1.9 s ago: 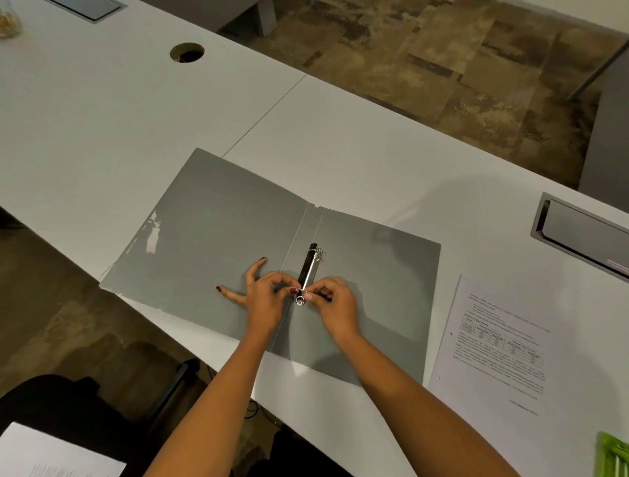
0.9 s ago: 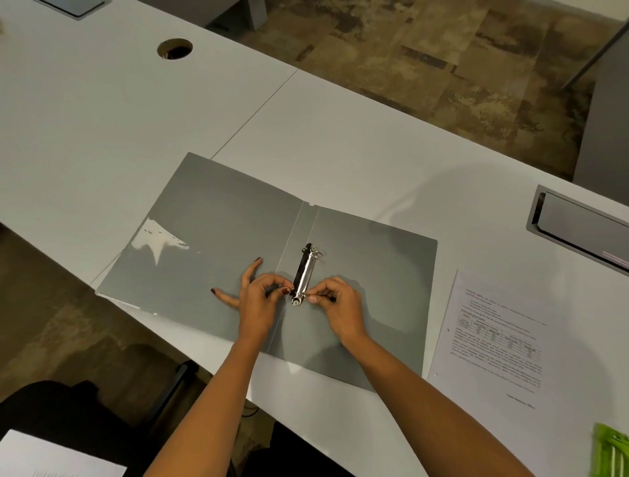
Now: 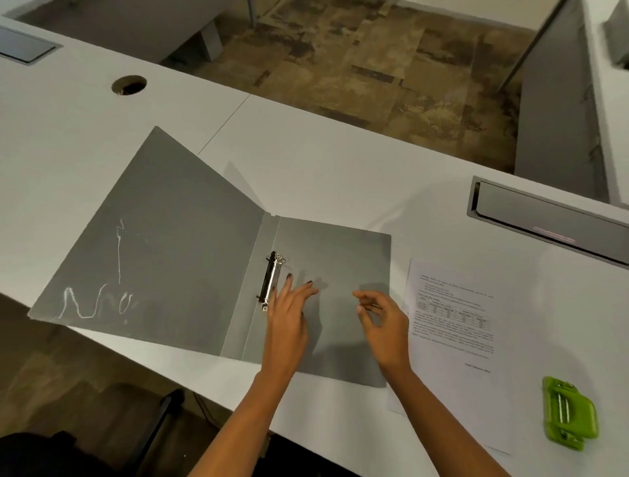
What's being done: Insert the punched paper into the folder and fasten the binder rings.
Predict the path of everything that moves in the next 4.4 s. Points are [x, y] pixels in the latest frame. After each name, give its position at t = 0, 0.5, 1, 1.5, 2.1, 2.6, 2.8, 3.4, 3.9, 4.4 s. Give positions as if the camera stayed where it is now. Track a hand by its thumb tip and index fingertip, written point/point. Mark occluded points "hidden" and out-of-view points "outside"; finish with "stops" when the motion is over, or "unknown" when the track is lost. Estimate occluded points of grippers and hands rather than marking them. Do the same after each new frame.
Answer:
gray ring binder: [258, 283] [259, 281] [259, 281] [259, 281] [260, 282] [303, 294] [318, 297] stops
stack of punched printed papers: [452, 346] [452, 346] [450, 349] [456, 347] [465, 313] [447, 307] [440, 304] [390, 308] [385, 303] [390, 308]
left hand: [296, 309]/[313, 289] [395, 372]/[409, 345] [414, 376]/[409, 352] [417, 376]/[407, 359] [336, 330]/[326, 304] [384, 370]/[382, 328] [403, 363]/[375, 327] [320, 291]/[328, 288] [338, 275]/[339, 276] [347, 281]/[342, 284]
right hand: [359, 307]/[358, 293] [500, 395]/[506, 375] [488, 386]/[526, 399] [510, 384]/[518, 374] [515, 360]/[532, 351] [499, 348]/[511, 337] [492, 342]/[505, 333] [440, 337]/[450, 330] [434, 331]/[445, 326] [437, 336]/[449, 332]

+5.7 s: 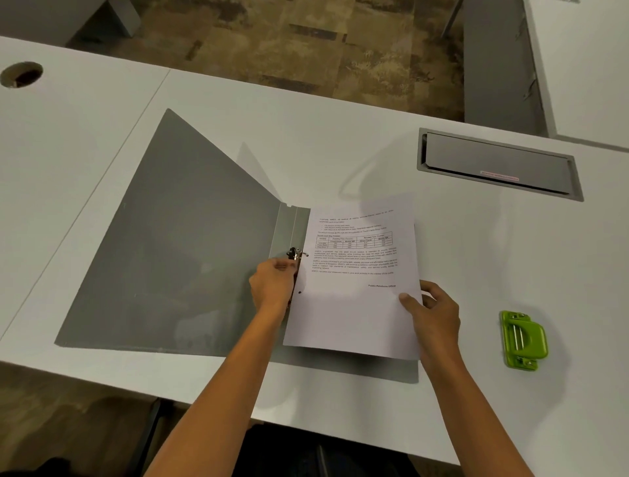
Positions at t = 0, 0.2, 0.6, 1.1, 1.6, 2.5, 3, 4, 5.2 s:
left hand: [292, 260]/[293, 261] [289, 277]/[289, 274] [297, 295]/[296, 308] [302, 296]/[300, 302] [297, 298]/[295, 298] [290, 303]/[287, 303] [278, 300]/[284, 293] [279, 299]/[283, 295] [279, 299]/[289, 292]
right hand: [401, 290]/[414, 282] [399, 291]/[412, 282] [398, 292]/[412, 283] [398, 297]/[411, 287] [398, 295]/[410, 286] [396, 294]/[407, 287] [348, 296]/[351, 274] [299, 303]/[301, 296] [302, 302]/[298, 296]

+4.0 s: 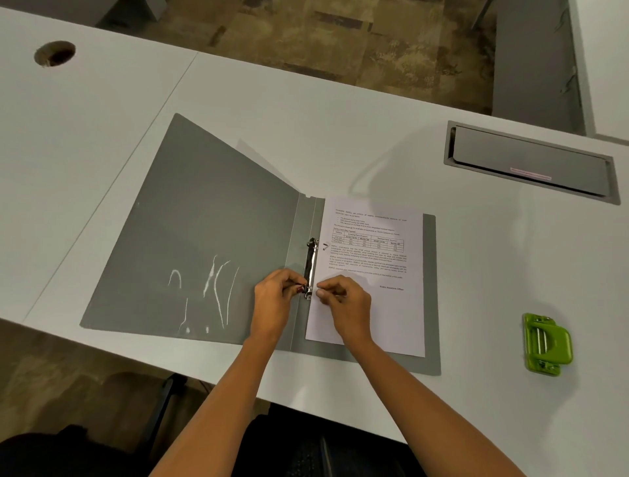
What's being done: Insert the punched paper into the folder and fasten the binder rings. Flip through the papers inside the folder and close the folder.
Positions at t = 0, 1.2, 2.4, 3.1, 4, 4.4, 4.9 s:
left hand: [298, 286]/[303, 283] [298, 286]/[308, 280] [327, 264]/[313, 261] [303, 270]/[312, 257] [307, 275]/[308, 261] [313, 281]/[311, 268] [313, 282]/[312, 269]
right hand: [318, 291]/[320, 285] [321, 291]/[318, 285] [336, 281]/[333, 278] [322, 270]/[324, 238] [404, 307]/[429, 302] [400, 303]/[417, 309] [416, 302]/[423, 304]

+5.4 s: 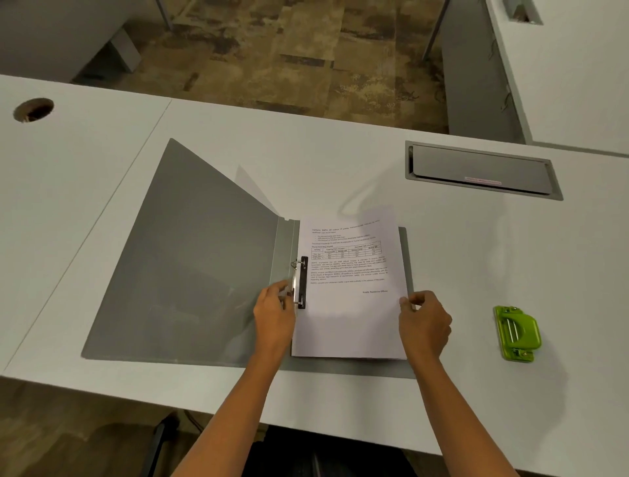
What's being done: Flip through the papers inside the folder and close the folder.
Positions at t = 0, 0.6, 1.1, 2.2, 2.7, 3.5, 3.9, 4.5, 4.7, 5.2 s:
stack of punched printed papers: [348, 282] [322, 282] [315, 283] [326, 282] [327, 283] [323, 285] [323, 284] stops
left hand: [288, 292]/[286, 280] [274, 227]/[289, 241] [248, 254]/[250, 251] [262, 254]/[264, 252] [268, 252]/[272, 229] [279, 243]/[270, 265] [287, 241]/[278, 264] [285, 240]/[280, 262] [285, 241]/[285, 254] [291, 226]/[302, 241]
right hand: [407, 297]/[412, 298] [283, 274]/[293, 261] [372, 300]/[378, 292] [408, 300]/[414, 300] [375, 272]/[390, 265] [381, 290]/[381, 284] [383, 317]/[410, 315] [413, 302]/[418, 303] [408, 291]/[415, 291] [299, 278]/[311, 272]

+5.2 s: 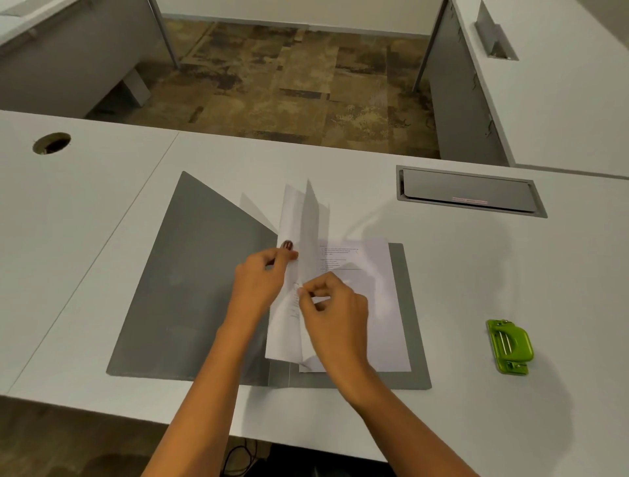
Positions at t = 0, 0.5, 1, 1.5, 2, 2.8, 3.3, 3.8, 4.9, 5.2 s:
stack of punched printed papers: [322, 295] [322, 298] [322, 298] [322, 298] [325, 298] [325, 298] [326, 300] [326, 300] [317, 282] [318, 281]
left hand: [288, 243]/[298, 257] [283, 257]/[278, 265] [285, 256]/[278, 264] [285, 258]/[277, 266] [291, 258]/[283, 265] [302, 251]/[297, 259] [295, 258]/[291, 268] [295, 258]/[291, 268] [321, 252]/[296, 226] [309, 259]/[301, 234]
right hand: [296, 290]/[307, 285] [362, 297]/[363, 291] [373, 331]/[406, 327] [382, 325]/[403, 323] [397, 315]/[407, 314] [297, 297]/[304, 286] [376, 328]/[407, 324] [374, 326]/[391, 327] [309, 293]/[316, 293] [344, 264]/[342, 258]

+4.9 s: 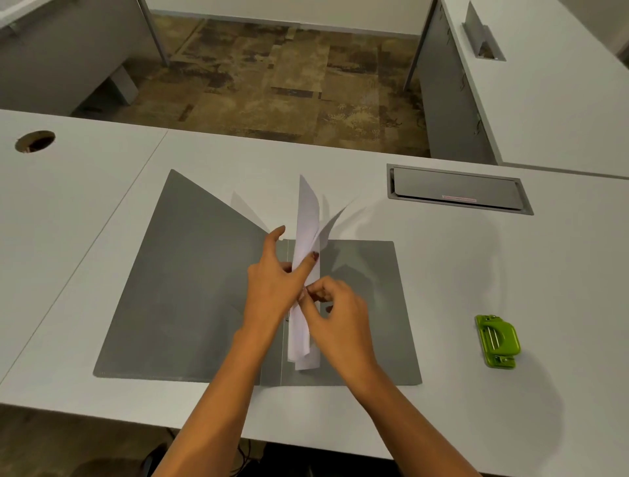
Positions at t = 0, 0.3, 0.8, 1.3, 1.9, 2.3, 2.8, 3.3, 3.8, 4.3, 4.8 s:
gray ring binder: [275, 305] [275, 305] [275, 305] [275, 305] [275, 305] [275, 305] [272, 314] [291, 309] [341, 301] [343, 307] [346, 307]
stack of punched printed papers: [308, 280] [308, 279] [311, 276] [337, 298] [343, 303] [343, 303] [343, 303] [343, 303] hidden hidden hidden
left hand: [311, 250]/[286, 224] [300, 257]/[291, 232] [329, 257]/[318, 241] [308, 277]/[312, 270] [289, 275]/[288, 261] [241, 249]/[224, 219] [195, 242]/[143, 222] [273, 246]/[295, 230] [350, 314]/[341, 280] [354, 332]/[343, 305] [352, 337]/[342, 308]
right hand: [299, 292]/[306, 291] [334, 262]/[332, 256] [304, 233]/[314, 224] [375, 270]/[378, 257] [370, 294]/[375, 279] [325, 299]/[322, 278] [310, 291]/[309, 272] [349, 246]/[335, 246] [383, 279]/[402, 262] [375, 308]/[391, 288] [367, 318]/[382, 298]

